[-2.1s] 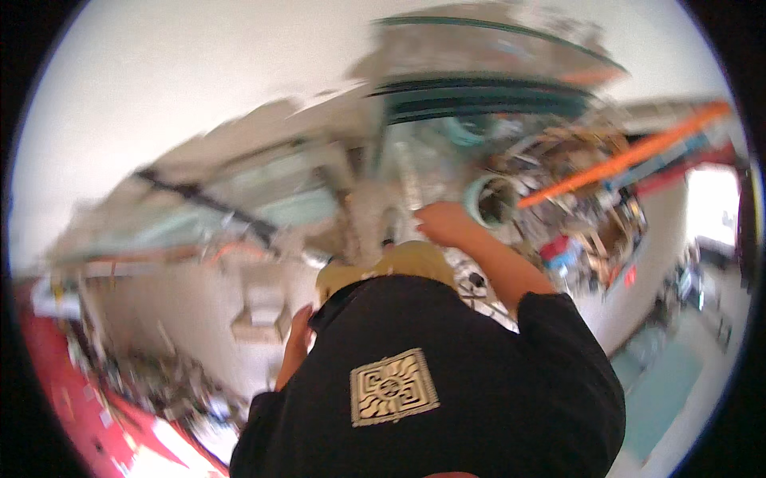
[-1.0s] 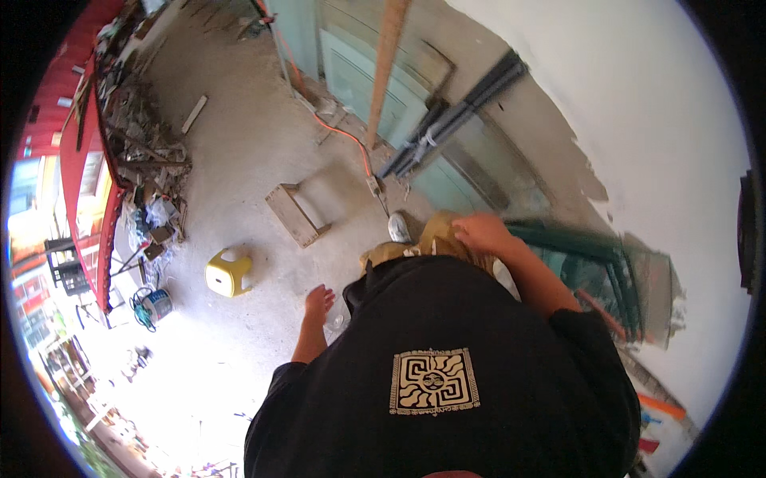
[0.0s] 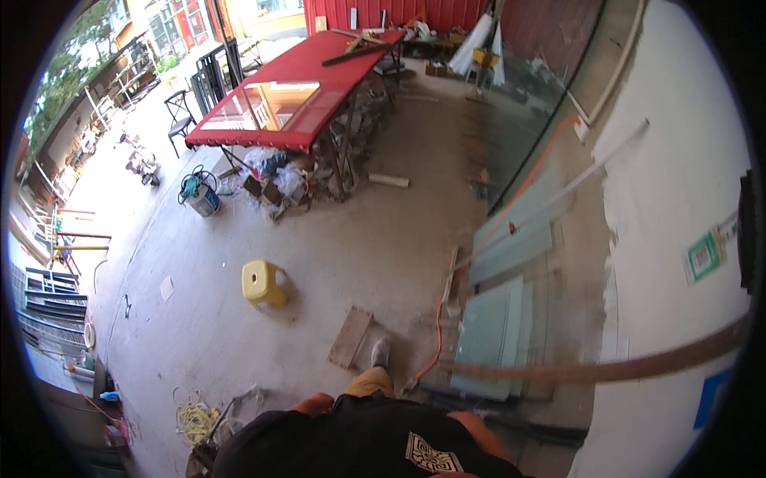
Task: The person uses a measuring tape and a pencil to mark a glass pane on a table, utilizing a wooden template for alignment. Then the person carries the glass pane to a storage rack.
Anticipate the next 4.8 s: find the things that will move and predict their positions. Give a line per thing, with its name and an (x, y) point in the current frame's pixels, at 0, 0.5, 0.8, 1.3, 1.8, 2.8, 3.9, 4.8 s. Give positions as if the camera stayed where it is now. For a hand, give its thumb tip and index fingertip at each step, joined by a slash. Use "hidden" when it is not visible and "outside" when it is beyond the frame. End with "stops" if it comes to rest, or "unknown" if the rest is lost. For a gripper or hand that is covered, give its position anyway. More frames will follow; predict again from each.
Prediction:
left hand: (333, 412)/(333, 409) (318, 287)/(320, 287) (322, 315)/(324, 314) (346, 241)/(345, 245) (335, 259)/(337, 264) (441, 241)/(441, 245) (375, 236)/(375, 241) (323, 197)/(323, 203)
right hand: (446, 420)/(444, 415) (462, 350)/(461, 355) (450, 351)/(452, 349) (455, 230)/(454, 232) (434, 219)/(436, 222) (311, 142)/(302, 133) (315, 144)/(309, 139) (308, 137)/(301, 133)

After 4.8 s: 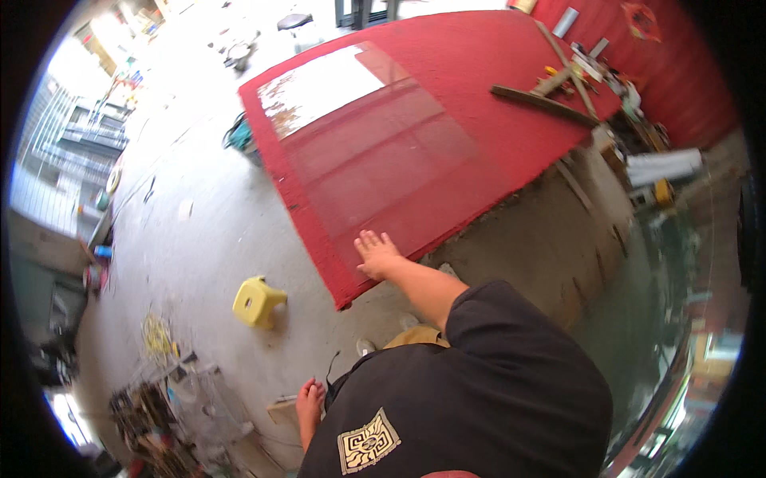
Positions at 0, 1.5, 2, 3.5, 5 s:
wooden triangular template: (552, 85) (552, 85) (552, 85) (560, 78) (689, 140)
left hand: (313, 385)/(314, 380) (439, 311)/(444, 306) (538, 269)/(536, 268) (571, 159)/(565, 161) (668, 140)/(664, 142)
right hand: (359, 266)/(358, 240) (506, 359)/(502, 368) (560, 314)/(556, 318) (581, 113)/(581, 115) (693, 173)/(691, 173)

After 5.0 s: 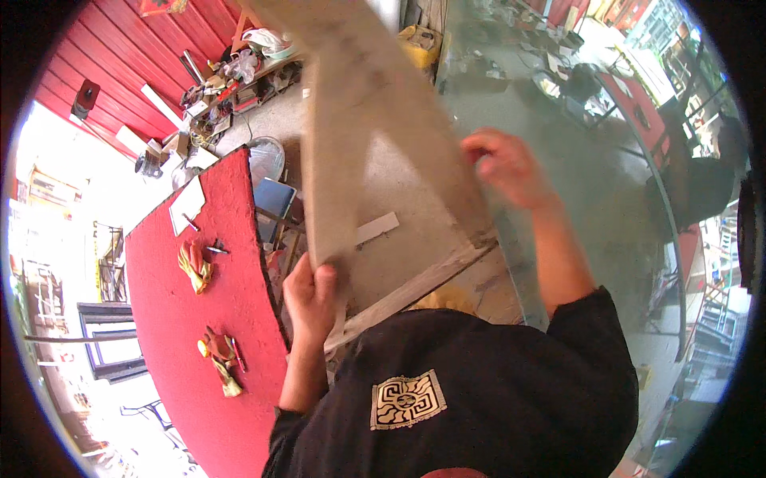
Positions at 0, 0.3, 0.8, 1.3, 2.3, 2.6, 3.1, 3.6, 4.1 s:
wooden triangular template: (337, 179) (474, 62) (440, 55) (376, 18) (369, 19) (380, 50) (383, 46) (383, 46) hidden
left hand: (326, 261)/(331, 255) (440, 185)/(422, 190) (467, 125)/(463, 127) (424, 70)/(425, 72) (371, 195)/(373, 203) (359, 193)/(364, 200) (380, 203)/(382, 210) (457, 319)/(459, 316) (452, 288)/(451, 288)
right hand: (472, 167)/(462, 152) (614, 85)/(585, 55) unknown

